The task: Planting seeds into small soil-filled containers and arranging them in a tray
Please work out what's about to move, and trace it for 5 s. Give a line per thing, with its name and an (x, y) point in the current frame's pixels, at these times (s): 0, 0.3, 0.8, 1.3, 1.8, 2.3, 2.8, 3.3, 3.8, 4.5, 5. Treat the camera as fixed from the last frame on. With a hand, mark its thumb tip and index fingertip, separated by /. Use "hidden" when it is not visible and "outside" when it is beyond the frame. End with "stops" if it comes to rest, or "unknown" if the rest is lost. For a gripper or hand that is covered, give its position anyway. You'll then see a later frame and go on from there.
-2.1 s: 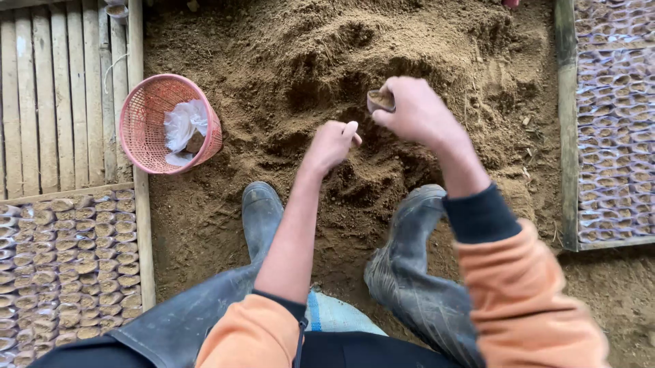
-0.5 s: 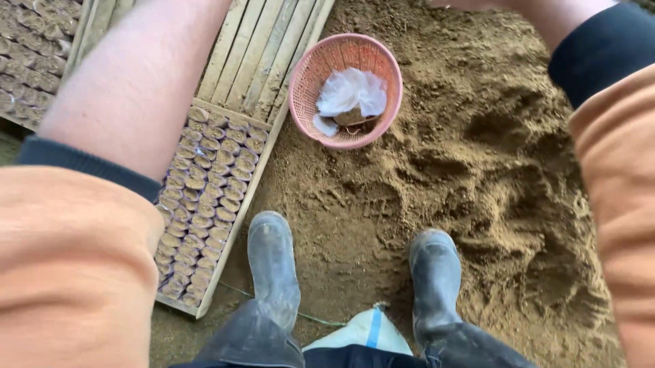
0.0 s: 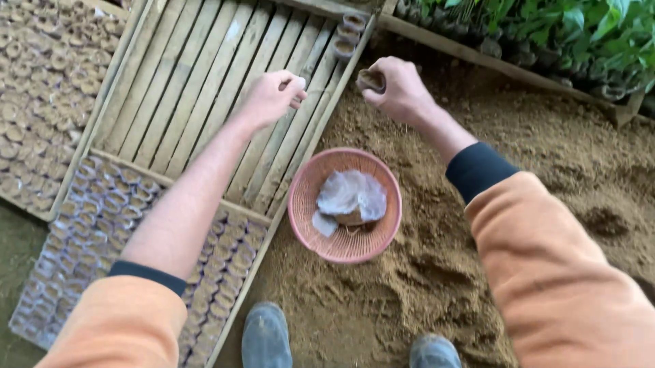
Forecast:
small soil-filled plastic bag: (370, 81) (334, 65) (325, 67) (335, 61) stops
left hand: (301, 85)/(307, 93) (322, 59)/(321, 66) (329, 63)/(330, 64) (335, 58)/(335, 57) (336, 53)/(336, 56) (336, 56)/(336, 55) (317, 43)/(325, 56) (310, 52)/(313, 70) (409, 157)/(397, 160) outside (491, 313)/(472, 271)
right hand: (364, 92)/(369, 80) (331, 75)/(336, 64) (334, 70)/(341, 63) (342, 67)/(349, 46) (345, 76)/(346, 59) (349, 69)/(348, 60) (348, 73)/(341, 47) (415, 104)/(417, 75) (504, 217)/(496, 195) outside (479, 319)/(500, 314)

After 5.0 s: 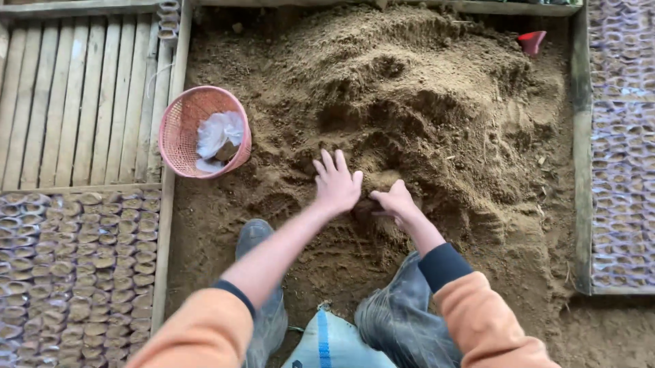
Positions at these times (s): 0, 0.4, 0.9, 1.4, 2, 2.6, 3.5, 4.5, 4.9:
left hand: (359, 173)/(339, 154) (348, 170)/(350, 148) (350, 178)/(343, 153) (340, 168)/(352, 145) (360, 176)/(351, 153) (338, 159)/(343, 163) (261, 103)/(272, 114) (214, 145)/(215, 135) (216, 126)/(211, 124)
right hand: (369, 193)/(388, 187) (368, 174)/(369, 159) (357, 182)/(365, 155) (355, 172)/(360, 134) (362, 168)/(357, 149) (360, 180)/(352, 161) (366, 174)/(352, 160) (364, 180)/(356, 161) (362, 175)/(355, 160)

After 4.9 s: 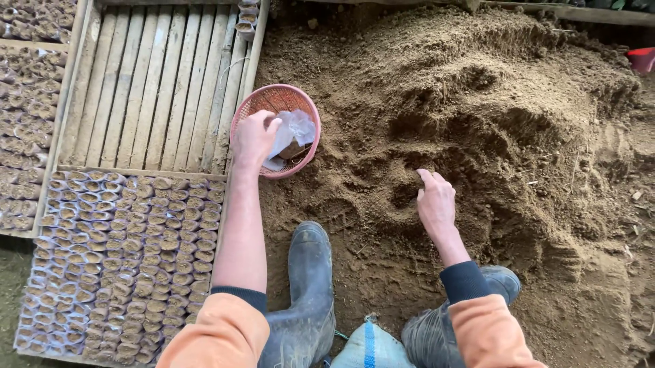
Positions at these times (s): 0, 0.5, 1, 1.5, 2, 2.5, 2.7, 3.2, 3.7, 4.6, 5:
small translucent plastic seedling bag: hidden hidden (354, 113) (457, 171) (448, 180) (434, 184) (434, 184) (427, 192) (429, 188) (426, 190) (419, 196)
left hand: (284, 124)/(278, 122) (287, 122)/(286, 121) (356, 123)/(340, 104) (457, 182)/(437, 154) (446, 185)/(465, 157) (436, 184)/(445, 151) (433, 184)/(444, 153) (426, 180)/(437, 159) (403, 167)/(424, 145) (412, 180)/(431, 156) (420, 191)/(430, 164)
right hand: (423, 187)/(418, 171) (417, 174)/(422, 172) (418, 173)/(425, 166) (465, 178)/(459, 179) (455, 179)/(451, 183) (445, 186)/(440, 188) (443, 186)/(440, 189) (436, 193)/(434, 195) (439, 192)/(435, 194) (436, 194)/(432, 195) (426, 196)/(423, 200)

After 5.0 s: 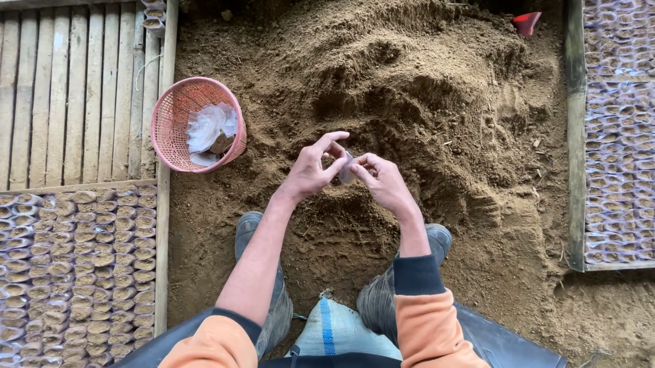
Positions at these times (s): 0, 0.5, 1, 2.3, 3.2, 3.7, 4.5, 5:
left hand: (346, 163)/(351, 137) (339, 149)/(336, 126) (347, 149)/(339, 131) (354, 183)/(360, 174) (351, 193)/(351, 183) (357, 191)/(358, 179) (353, 196)/(351, 186) (356, 196)/(354, 185)
right hand: (351, 166)/(350, 171) (354, 157)/(356, 154) (352, 156)/(362, 139) (372, 153)/(373, 145) (370, 175)/(364, 160) (357, 166)/(351, 155) (366, 171)/(361, 157) (358, 175)/(341, 153)

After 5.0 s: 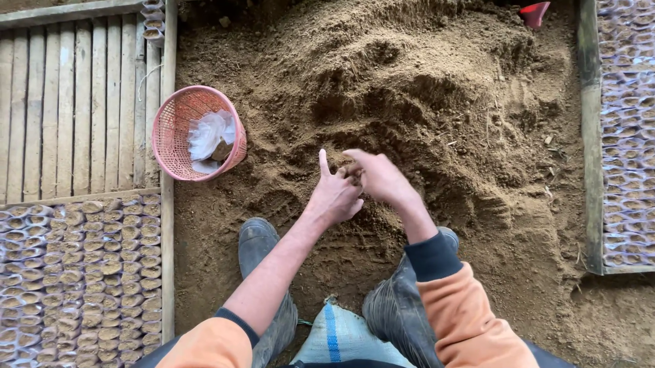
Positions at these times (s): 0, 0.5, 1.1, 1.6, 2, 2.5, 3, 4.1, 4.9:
right hand: (359, 179)/(341, 157) (351, 165)/(353, 160) (360, 164)/(356, 158) (364, 161)/(362, 162) (369, 180)/(364, 155) (364, 174)/(360, 164) (356, 187)/(338, 158) (356, 191)/(349, 168) (358, 180)/(348, 166)

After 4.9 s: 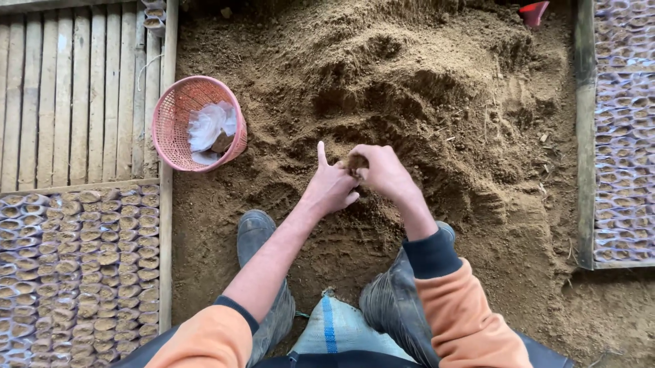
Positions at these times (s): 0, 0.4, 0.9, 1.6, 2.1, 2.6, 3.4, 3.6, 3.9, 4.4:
small translucent plastic seedling bag: (350, 169) (345, 169) (349, 170) (345, 169) (346, 171) (348, 169) (342, 158) (343, 160) (338, 156) (337, 155)
left hand: (356, 195)/(357, 184) (356, 189)/(357, 180) (356, 190)/(358, 177) (358, 195)/(351, 185) (352, 198)/(349, 188) (355, 190)/(353, 179) (324, 141)/(350, 155) (321, 139)/(348, 152) (318, 139)/(346, 148) (312, 138)/(343, 150)
right hand: (358, 173)/(349, 159) (362, 181)/(341, 146) (359, 176)/(348, 146) (378, 165)/(374, 149) (363, 173)/(358, 164) (355, 178)/(348, 180) (347, 169)/(345, 163) (359, 170)/(349, 153) (359, 167)/(334, 150) (358, 165)/(338, 153)

